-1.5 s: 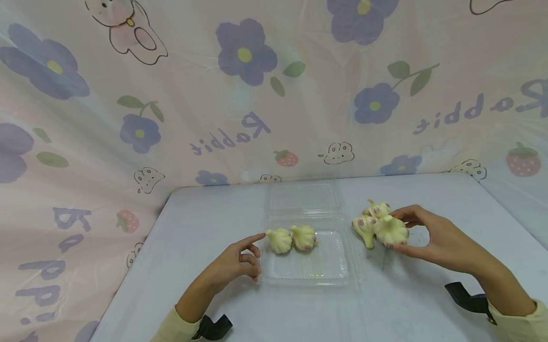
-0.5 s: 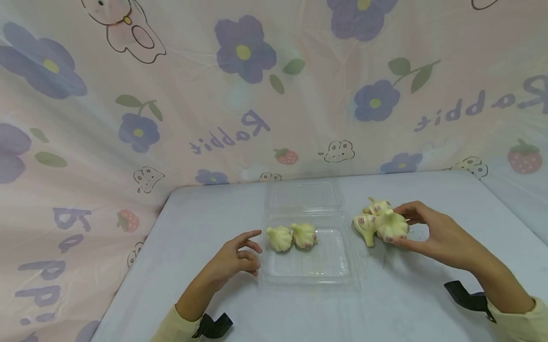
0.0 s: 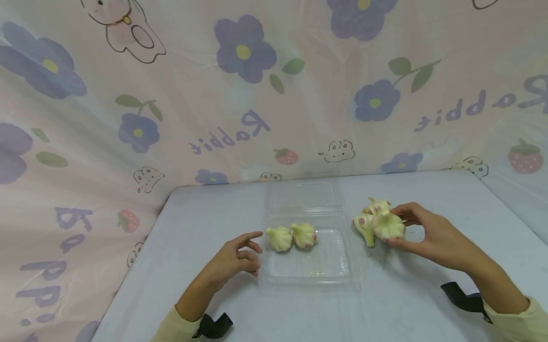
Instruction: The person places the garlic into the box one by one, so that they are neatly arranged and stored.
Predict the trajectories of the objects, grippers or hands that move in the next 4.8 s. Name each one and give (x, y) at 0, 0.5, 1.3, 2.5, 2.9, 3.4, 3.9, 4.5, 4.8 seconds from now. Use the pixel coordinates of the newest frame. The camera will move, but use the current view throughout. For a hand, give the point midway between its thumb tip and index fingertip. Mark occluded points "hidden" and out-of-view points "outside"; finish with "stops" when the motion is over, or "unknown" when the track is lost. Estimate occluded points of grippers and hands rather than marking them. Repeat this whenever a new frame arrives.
garlic bulb: (388, 226) (384, 226) (364, 226) (346, 224) (341, 226) (337, 229) (332, 229) (328, 231) (327, 233)
right hand: (393, 229) (388, 229) (370, 228) (350, 226) (344, 229) (339, 232) (334, 231) (331, 234) (330, 236)

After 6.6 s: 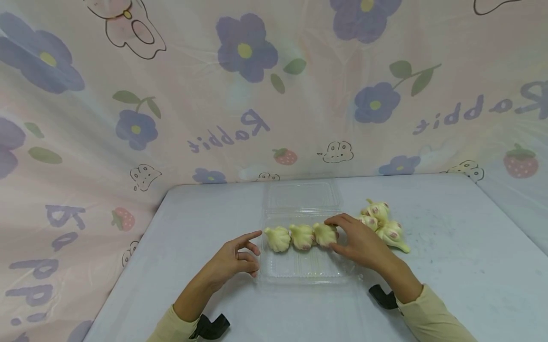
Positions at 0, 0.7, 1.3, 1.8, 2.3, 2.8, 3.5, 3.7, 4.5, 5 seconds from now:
garlic bulb: (391, 234) (391, 234) (391, 234) (391, 234) (391, 234) (391, 234) (391, 239) (392, 239) (414, 242) (399, 245)
right hand: (331, 237) (331, 236) (350, 228) (390, 225) (401, 233) (403, 240) (404, 244) (405, 245) (415, 227) (400, 233)

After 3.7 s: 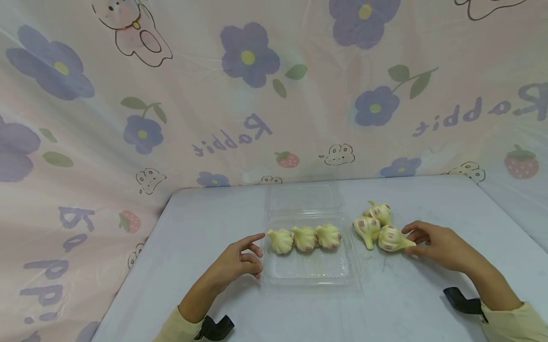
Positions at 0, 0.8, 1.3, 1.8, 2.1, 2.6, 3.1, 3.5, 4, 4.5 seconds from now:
garlic bulb: (392, 239) (414, 241) (400, 245) (394, 246) (395, 247) (395, 246) (393, 244) (391, 242) (392, 243) (392, 246)
right hand: (407, 245) (417, 228) (401, 234) (399, 237) (396, 245) stops

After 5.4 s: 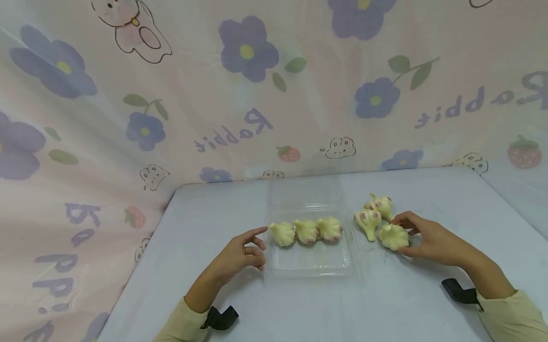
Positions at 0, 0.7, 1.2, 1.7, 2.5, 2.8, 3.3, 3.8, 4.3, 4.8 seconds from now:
garlic bulb: (394, 237) (395, 233) (397, 226) (401, 221) (398, 219) (394, 222) (377, 225) (358, 229) (341, 231) (323, 235)
right hand: (398, 240) (400, 236) (404, 230) (409, 223) (407, 223) (401, 224) (384, 228) (363, 232) (346, 233) (327, 238)

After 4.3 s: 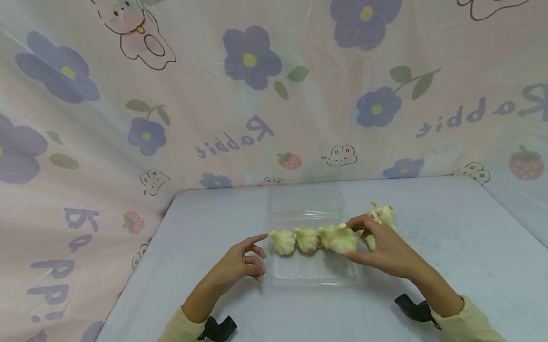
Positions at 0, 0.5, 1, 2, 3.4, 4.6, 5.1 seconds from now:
garlic bulb: (342, 240) (323, 244) (309, 248) (291, 256) (283, 266) stops
right hand: (347, 243) (327, 247) (313, 252) (295, 260) (294, 267) (351, 238) (370, 226)

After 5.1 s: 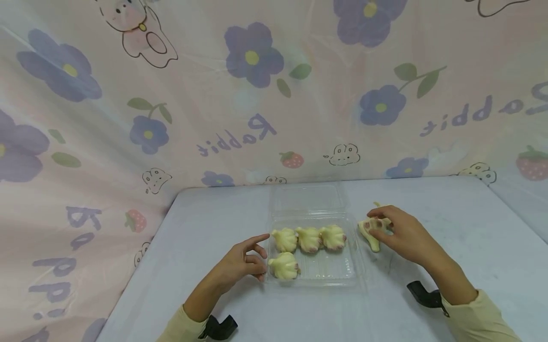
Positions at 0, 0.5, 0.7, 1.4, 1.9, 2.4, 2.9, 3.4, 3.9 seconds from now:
garlic bulb: (370, 231) (368, 234) (368, 234) (372, 236) (373, 236) (378, 240) (384, 237) (393, 244) (381, 236)
right hand: (373, 226) (374, 231) (374, 233) (377, 237) (373, 234) (376, 235) (384, 233) (392, 244) (382, 239)

